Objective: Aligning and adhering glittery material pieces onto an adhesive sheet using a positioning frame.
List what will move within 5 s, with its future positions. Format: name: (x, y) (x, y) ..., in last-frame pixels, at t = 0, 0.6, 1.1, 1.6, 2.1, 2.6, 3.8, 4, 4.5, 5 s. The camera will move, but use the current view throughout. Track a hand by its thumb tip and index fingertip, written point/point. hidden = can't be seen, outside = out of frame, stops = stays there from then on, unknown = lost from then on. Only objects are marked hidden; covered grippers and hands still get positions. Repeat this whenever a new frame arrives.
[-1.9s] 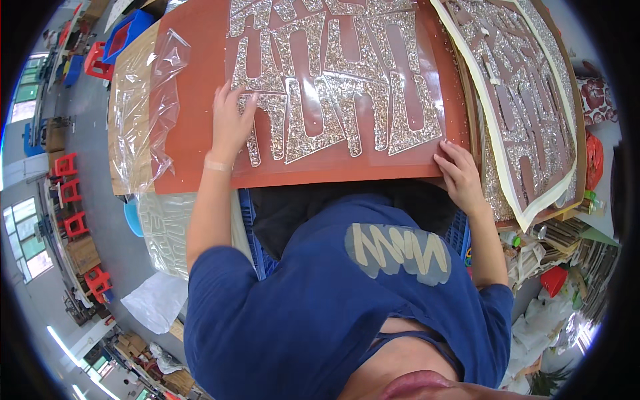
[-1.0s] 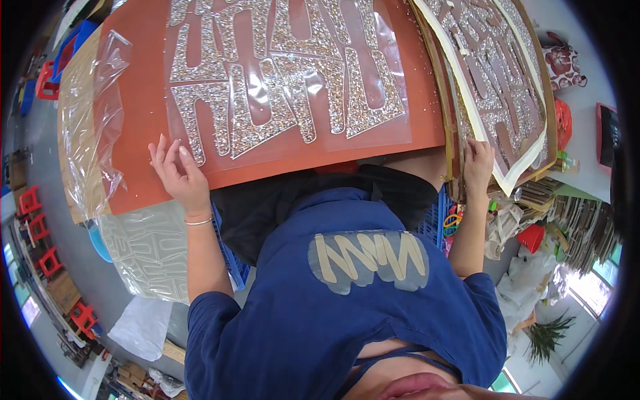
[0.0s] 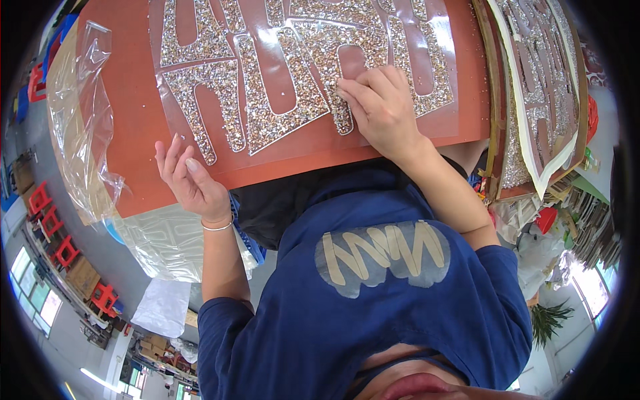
left hand: (190, 160)/(189, 146) (190, 159)/(192, 145) (189, 160)/(193, 145) (262, 161)/(256, 147) (354, 152)/(327, 112) (354, 152)/(334, 111) (364, 170)/(327, 107) (364, 165)/(334, 108) (366, 164)/(326, 107) (353, 159)/(336, 106)
right hand: (347, 93)/(343, 84) (352, 135)/(346, 120) (365, 129)/(361, 111) (503, 136)/(504, 123) (508, 137)/(508, 132) (354, 123)/(348, 98) (516, 139)/(518, 135) (513, 147)/(515, 144) (345, 103)/(346, 95) (356, 141)/(348, 107)

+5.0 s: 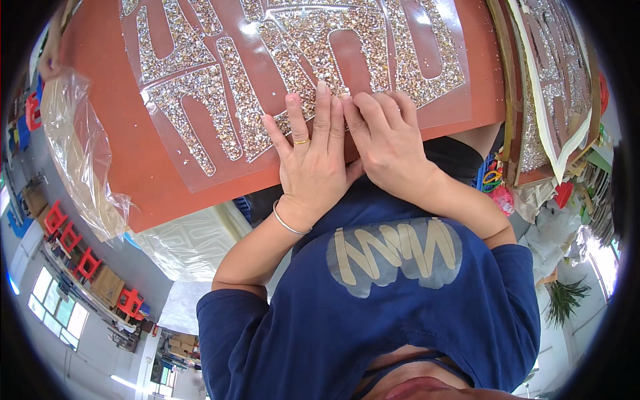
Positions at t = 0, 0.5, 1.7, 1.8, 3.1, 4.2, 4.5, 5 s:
left hand: (361, 153)/(337, 98) (382, 163)/(334, 94) (284, 145)/(277, 117) (309, 144)/(297, 111) (376, 136)/(368, 105) (399, 154)/(367, 91) stops
right hand: (362, 135)/(350, 100) (531, 130)/(531, 125) (532, 126)/(533, 119) (530, 128)/(531, 123) (399, 134)/(398, 101) (453, 102)/(457, 99) (382, 74)/(383, 62) (387, 73)/(391, 63)

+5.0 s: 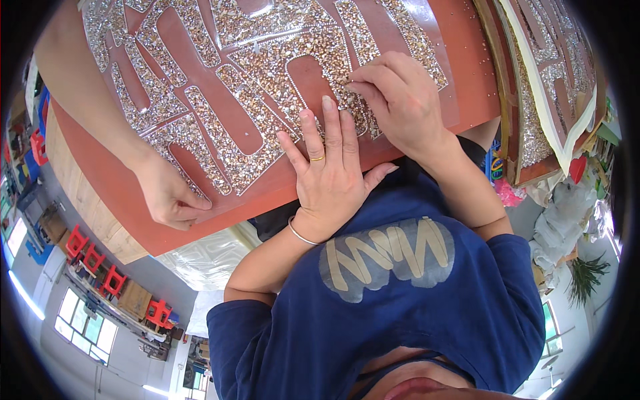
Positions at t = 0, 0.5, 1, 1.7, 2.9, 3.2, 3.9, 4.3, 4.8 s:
right hand: (359, 87)/(361, 78) (384, 117)/(357, 92) (525, 116)/(526, 112) (440, 78)/(443, 68) (529, 114)/(529, 108) (500, 89)/(497, 75) (265, 186)/(246, 182) (263, 179)/(243, 173) (375, 107)/(342, 94)

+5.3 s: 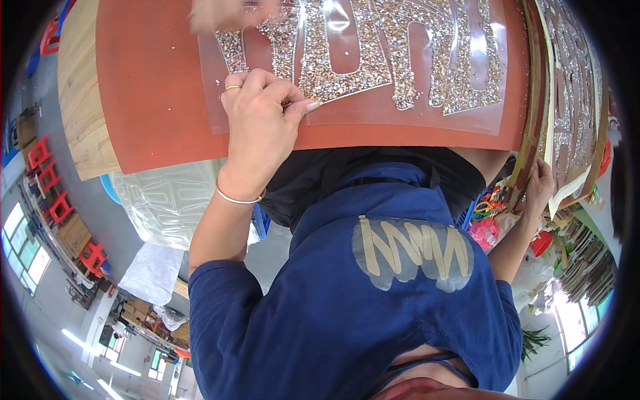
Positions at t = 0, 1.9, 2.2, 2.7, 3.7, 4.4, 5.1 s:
left hand: (308, 105)/(297, 99) (350, 84)/(341, 64) (347, 93)/(339, 79) (346, 94)/(350, 82) (372, 82)/(365, 70) (345, 119)/(333, 83) (290, 126)/(235, 99)
right hand: (537, 163)/(538, 158) (539, 167)/(540, 161) (536, 163)/(537, 158) (394, 101)/(386, 90) (408, 100)/(391, 79) (393, 112)/(380, 84) (538, 132)/(540, 130)

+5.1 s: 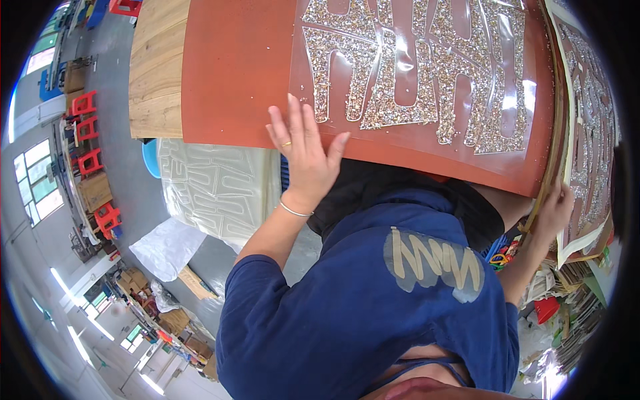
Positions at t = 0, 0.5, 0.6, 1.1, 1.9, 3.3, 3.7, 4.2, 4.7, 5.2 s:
clear plastic adhesive film: hidden hidden hidden hidden hidden hidden hidden outside (426, 9) (399, 25)
left hand: (352, 139)/(314, 105) (337, 136)/(321, 110) (336, 134)/(319, 108) (347, 146)/(328, 110) (356, 129)/(342, 102) (354, 144)/(351, 118) (362, 149)/(345, 115) (368, 147)/(346, 112) unknown
right hand: (555, 184)/(558, 182) (528, 166)/(530, 159) (448, 140)/(447, 132) (463, 138)/(459, 118) (493, 157)/(493, 149) (367, 143)/(363, 116) (365, 136)/(363, 112) (412, 118)/(406, 95) unknown

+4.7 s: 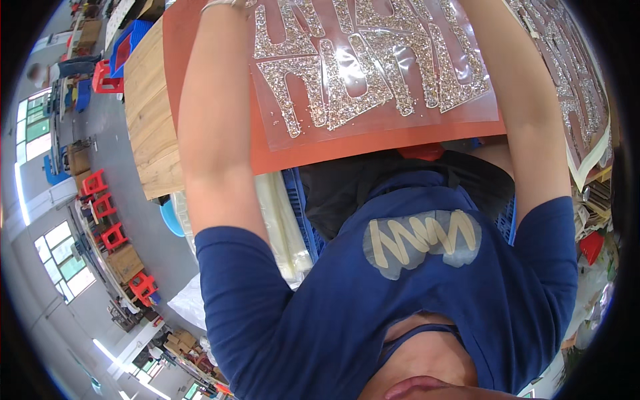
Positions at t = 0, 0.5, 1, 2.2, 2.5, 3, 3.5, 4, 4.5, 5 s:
clear plastic adhesive film: (345, 8) (329, 32) outside outside outside outside (365, 5) outside (373, 5) (366, 19)
left hand: outside outside (253, 24)/(258, 24) (259, 37)/(257, 30) (243, 35)/(249, 26) (239, 24)/(245, 34) (230, 81)/(241, 88) (253, 91)/(256, 99) (266, 116)/(268, 126) (255, 118)/(258, 127)
right hand: outside outside outside outside (467, 8)/(450, 4) (499, 39)/(482, 49) (514, 79)/(505, 83) (499, 81)/(497, 89) (506, 95)/(504, 104) (499, 91)/(499, 100)

